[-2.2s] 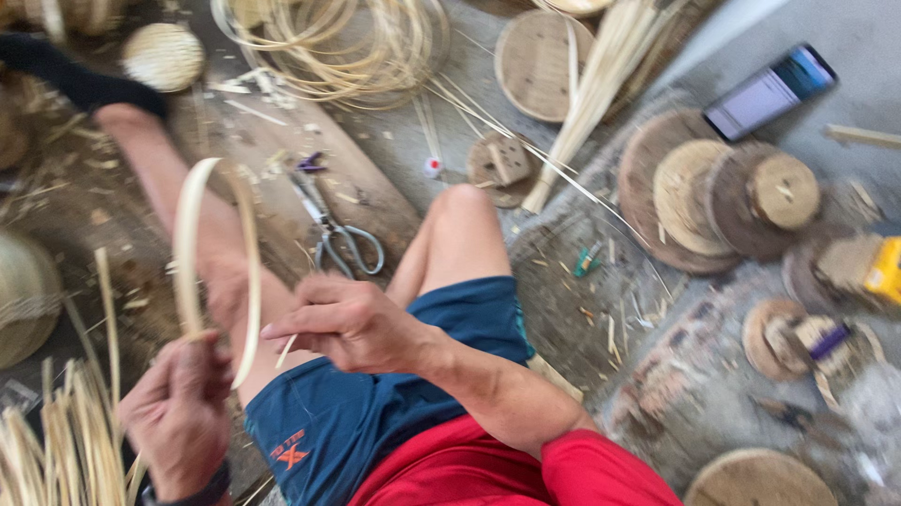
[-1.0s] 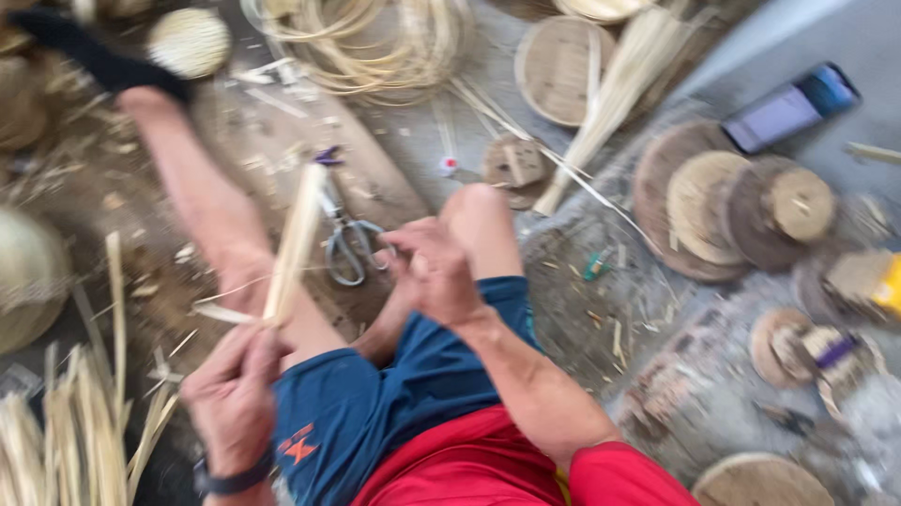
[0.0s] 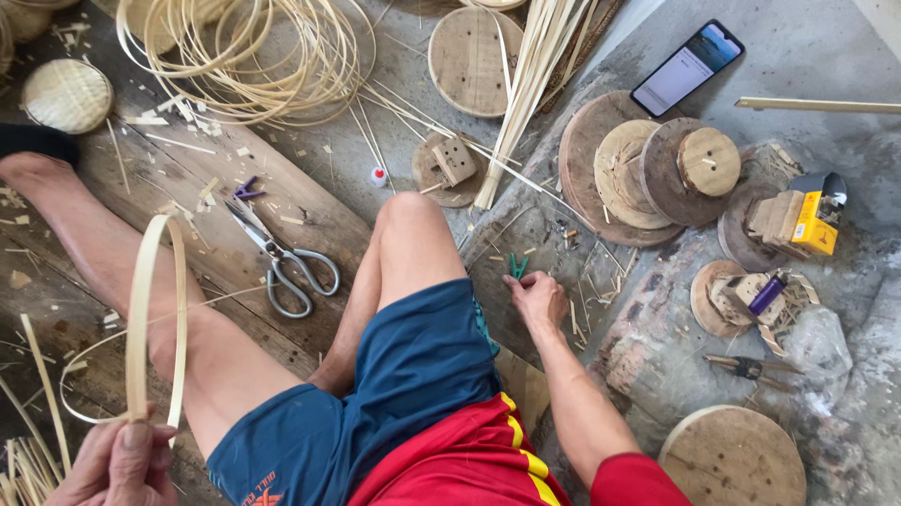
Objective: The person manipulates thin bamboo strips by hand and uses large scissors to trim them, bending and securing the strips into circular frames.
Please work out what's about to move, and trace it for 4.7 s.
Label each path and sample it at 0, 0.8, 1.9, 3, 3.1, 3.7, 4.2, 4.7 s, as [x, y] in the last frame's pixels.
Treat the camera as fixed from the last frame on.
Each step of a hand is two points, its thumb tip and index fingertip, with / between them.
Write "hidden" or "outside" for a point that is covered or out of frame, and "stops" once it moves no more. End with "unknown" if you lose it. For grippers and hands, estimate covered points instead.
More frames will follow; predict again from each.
bamboo hoop: [158, 323] [239, 281] [282, 305] [281, 311] [168, 337] [183, 329] [261, 394] [186, 454]
thin bamboo binding strip: [106, 344] [187, 429] [297, 302] [226, 364] [103, 318] [159, 391] [196, 438] [91, 480]
left hand: [139, 424]/[149, 416] [215, 352]/[234, 347] [276, 393]/[289, 386] [266, 389]/[276, 373] [209, 391]/[204, 368] [168, 423]/[136, 421] [213, 398]/[223, 390] [197, 399]/[218, 387]
right hand: [508, 277]/[523, 284] [255, 412]/[265, 408] [225, 348]/[240, 355] [221, 354]/[231, 358] [229, 367]/[223, 362] [170, 398]/[162, 408] [174, 461]/[176, 454] [179, 423]/[193, 414]

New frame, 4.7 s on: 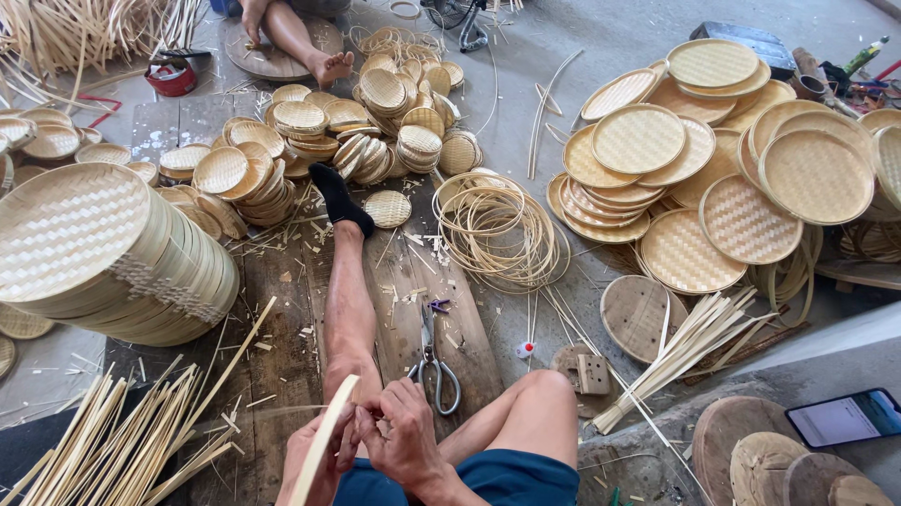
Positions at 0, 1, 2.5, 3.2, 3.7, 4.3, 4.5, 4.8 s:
bamboo hoop: [324, 443] [347, 447] [315, 322] [319, 320] [319, 317] [332, 331] [338, 333] [337, 336]
thin bamboo binding strip: [275, 412] [274, 419] [372, 379] [423, 346] [396, 302] [405, 332] [400, 327] [420, 330]
large metal scissors: [428, 360] [428, 360] [428, 360] [412, 354] [406, 436] [392, 409] [395, 410] [397, 416]
left hand: [341, 411]/[355, 414] [337, 406]/[351, 422] [291, 352]/[285, 328] [296, 341]/[306, 332] [318, 348]/[320, 340] [339, 362]/[341, 355] [336, 363]/[337, 356] [344, 368]/[344, 362]
right hand: [361, 413]/[371, 413] [367, 429]/[366, 423] [420, 380]/[431, 376] [418, 396]/[437, 385] [405, 450]/[420, 439] [395, 448]/[419, 430] stops

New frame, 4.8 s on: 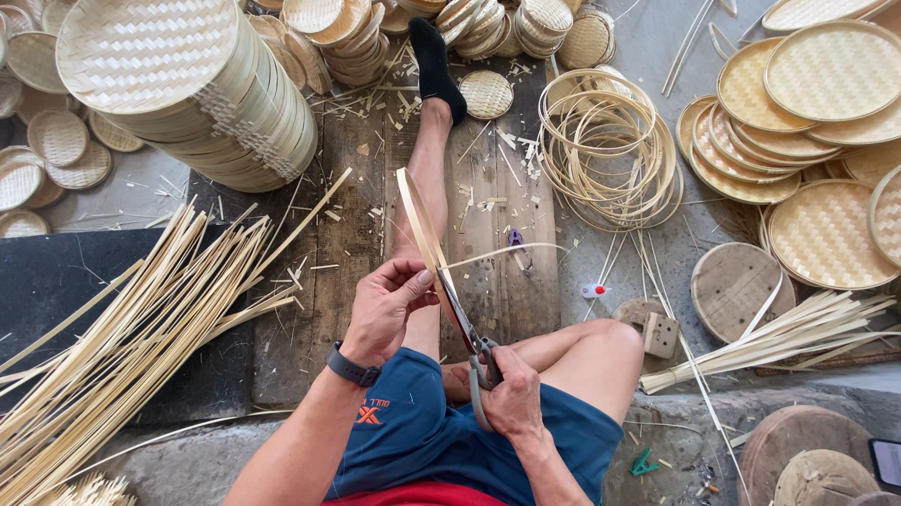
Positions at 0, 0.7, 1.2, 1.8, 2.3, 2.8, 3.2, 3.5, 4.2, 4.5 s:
bamboo hoop: [424, 239] [397, 249] [386, 245] [495, 379] [473, 403] [445, 374] [440, 341] [438, 322] [562, 128] [562, 128]
flat bamboo strip: hidden hidden hidden hidden hidden hidden hidden hidden [205, 347] [213, 381]
thin bamboo binding strip: [507, 249] [483, 245] stops
large metal scissors: [473, 344] [487, 304] [483, 279] [474, 272] stops
left hand: [425, 275]/[426, 268] [354, 252]/[361, 245] [290, 255]/[304, 253] [436, 296]/[447, 304] [428, 278]/[427, 331] [394, 287]/[396, 312] [371, 270]/[376, 296] [357, 268]/[370, 292] [258, 310]/[262, 307] [375, 315]/[378, 304]
right hand: [460, 368]/[482, 357] [468, 331]/[495, 341] [488, 291]/[496, 287] [469, 323]/[475, 295] [434, 332]/[435, 324] [500, 281]/[490, 305] [529, 285]/[510, 306] [531, 290]/[508, 302] [519, 312]/[511, 309] [443, 323]/[442, 302]

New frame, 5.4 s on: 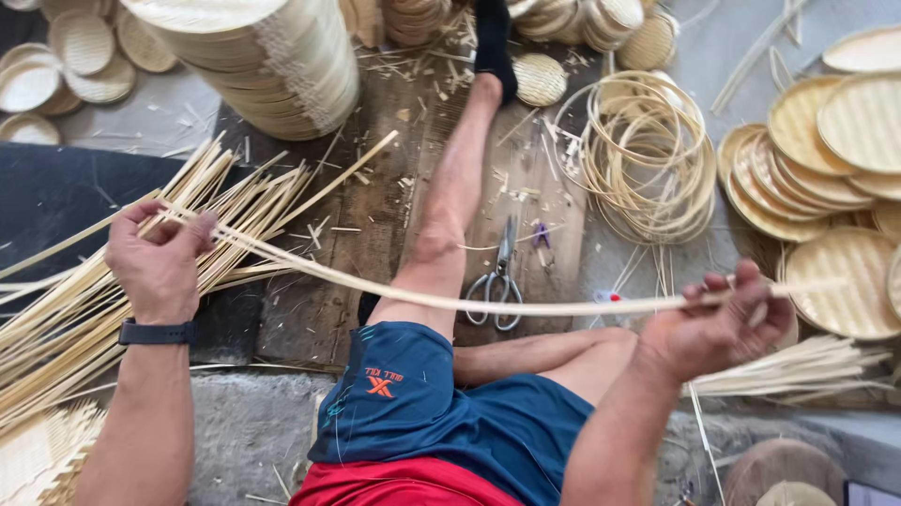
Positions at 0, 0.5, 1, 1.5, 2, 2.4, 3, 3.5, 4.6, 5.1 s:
flat bamboo strip: [472, 305] [483, 306] [440, 311] [444, 290] [429, 295] [453, 303] [494, 199] [485, 200] [530, 208] [540, 254]
left hand: [213, 217]/[185, 204] [157, 177]/[187, 167] [295, 225]/[310, 235] [440, 271]/[435, 280] [456, 285]/[444, 292] [456, 305]/[440, 314] [463, 239]/[483, 236] [472, 256]/[488, 241] [492, 273]/[507, 268] [496, 316]/[511, 305]
right hand: [760, 295]/[776, 297] [724, 272]/[765, 264] [563, 262]/[584, 242] [512, 292]/[494, 279] [492, 298]/[466, 285] [466, 309]/[469, 291] [446, 300]/[449, 295] [461, 303]/[456, 298] [472, 318]/[483, 295] [522, 308]/[520, 297]

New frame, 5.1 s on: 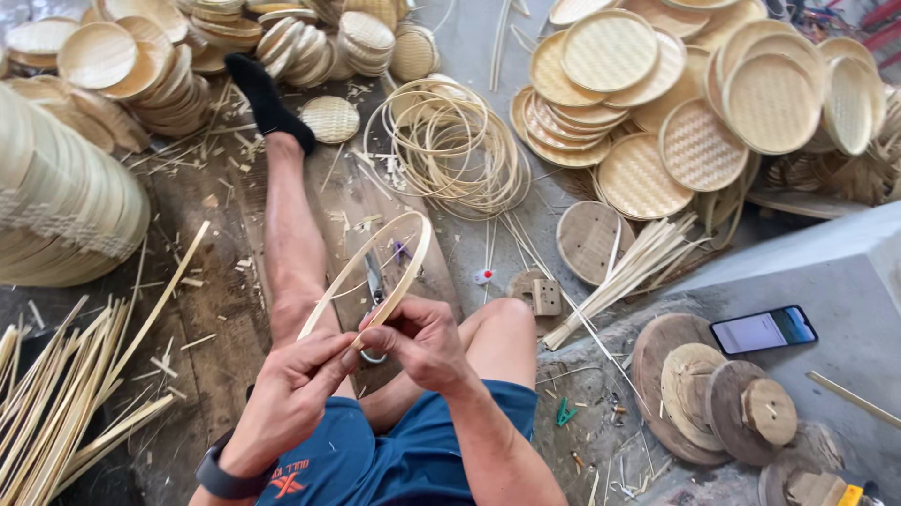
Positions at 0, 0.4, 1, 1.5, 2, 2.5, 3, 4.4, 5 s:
flat bamboo strip: [366, 281] [396, 287] [244, 252] [192, 280] [238, 249] [286, 248] [346, 276] [422, 312] [366, 266]
thin bamboo binding strip: [359, 285] [359, 285] [359, 285] [365, 266] [338, 276] [257, 305] [307, 345] [351, 330] [346, 328]
left hand: [353, 355]/[366, 337] [358, 360]/[373, 346] [154, 319]/[180, 314] [105, 355]/[135, 346] [148, 324]/[174, 317] [295, 320]/[302, 306] [321, 341]/[333, 343] [379, 363]/[391, 357] [342, 329]/[354, 333]
right hand: [371, 336]/[368, 327] [375, 335]/[374, 328] [385, 284]/[386, 279] [413, 234]/[418, 237] [465, 143]/[459, 152] [325, 307]/[327, 308] [338, 312]/[335, 312] [325, 293]/[321, 311] [388, 336]/[383, 341]

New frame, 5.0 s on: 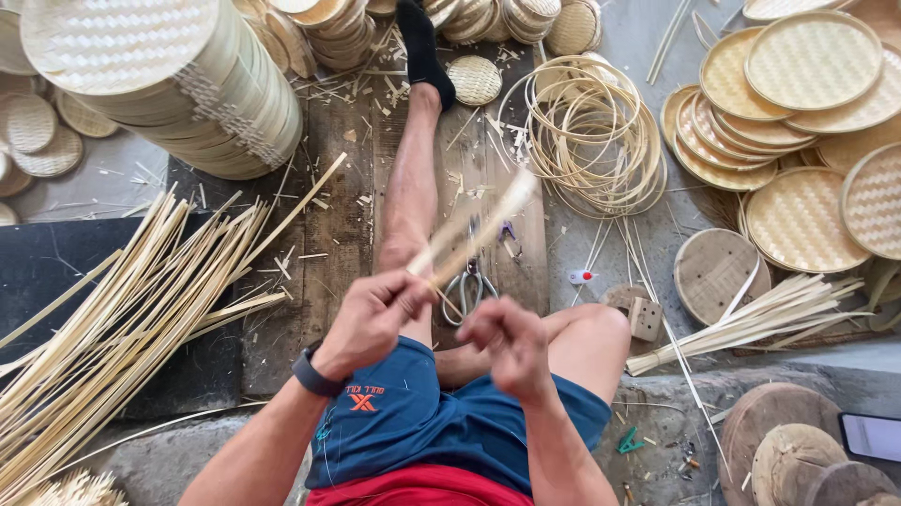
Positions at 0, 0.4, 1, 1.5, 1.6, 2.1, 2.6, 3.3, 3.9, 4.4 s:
flat bamboo strip: [472, 232] [502, 273] [531, 291] [443, 244] [459, 223] [436, 229] [356, 353] [372, 359] [453, 239] [449, 249]
thin bamboo binding strip: [448, 304] [400, 264] [455, 308] [383, 328] [428, 291] [368, 294] [315, 296] [329, 273] [427, 281] [422, 319]
left hand: [432, 289]/[441, 296] [447, 322]/[466, 307] [461, 342]/[470, 351] [429, 301]/[440, 282] [420, 287]/[427, 265] [373, 287]/[367, 268] [382, 288]/[387, 289] [400, 273]/[402, 293] [405, 258]/[403, 243] [397, 260]/[399, 245]
right hand: [476, 313]/[469, 316] [442, 284]/[439, 287] [451, 300]/[456, 301] [444, 314]/[444, 310] [438, 307]/[437, 307] [383, 277]/[368, 272] [391, 302]/[380, 294] [409, 291]/[412, 288] [455, 272]/[437, 284] [423, 350]/[435, 359]

